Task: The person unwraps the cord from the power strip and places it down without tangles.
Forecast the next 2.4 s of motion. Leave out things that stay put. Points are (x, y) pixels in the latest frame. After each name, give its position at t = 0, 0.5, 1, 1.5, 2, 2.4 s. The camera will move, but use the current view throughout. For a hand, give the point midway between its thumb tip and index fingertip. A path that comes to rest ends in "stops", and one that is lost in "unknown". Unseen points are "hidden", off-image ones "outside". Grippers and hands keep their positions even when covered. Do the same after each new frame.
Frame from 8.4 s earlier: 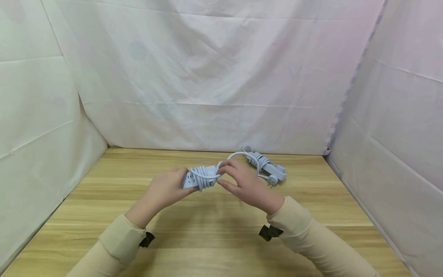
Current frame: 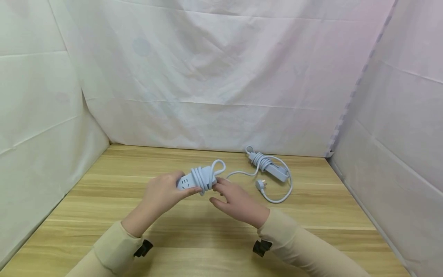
white power strip with cord: (193, 180) (196, 183) (191, 177) (191, 182) (192, 188) (192, 190)
right hand: (208, 195) (209, 198) (210, 199) (217, 190) (221, 178) (226, 175)

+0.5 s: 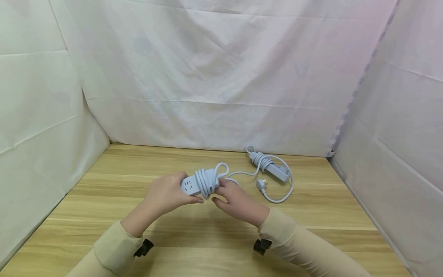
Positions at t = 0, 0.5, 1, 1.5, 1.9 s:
left hand: (194, 195) (192, 181) (192, 185) (195, 188) (195, 191)
right hand: (209, 198) (210, 199) (218, 190) (222, 178) (226, 175)

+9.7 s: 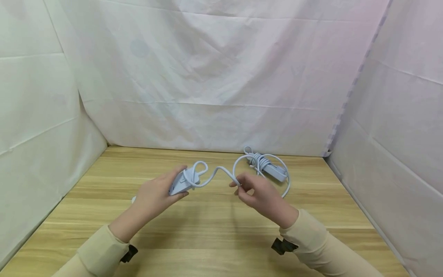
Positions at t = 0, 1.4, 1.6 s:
white power strip with cord: (179, 183) (185, 198) (186, 198)
left hand: (186, 181) (196, 198) (198, 199)
right hand: (236, 188) (231, 167) (232, 170)

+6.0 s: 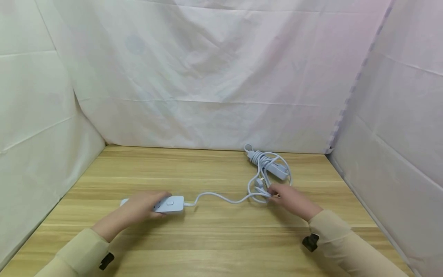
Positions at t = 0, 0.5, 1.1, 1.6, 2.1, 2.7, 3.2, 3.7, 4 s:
white power strip with cord: (160, 205) (159, 208) (159, 208) (157, 206) (150, 203) (145, 199) (144, 191) (148, 180) (146, 175)
left hand: (167, 208) (166, 212) (165, 211) (161, 210) (154, 205) (147, 204) (146, 196) (150, 184) (148, 179)
right hand: (269, 201) (266, 202) (264, 204) (258, 209) (246, 210) (232, 205) (221, 202) (207, 194) (202, 189)

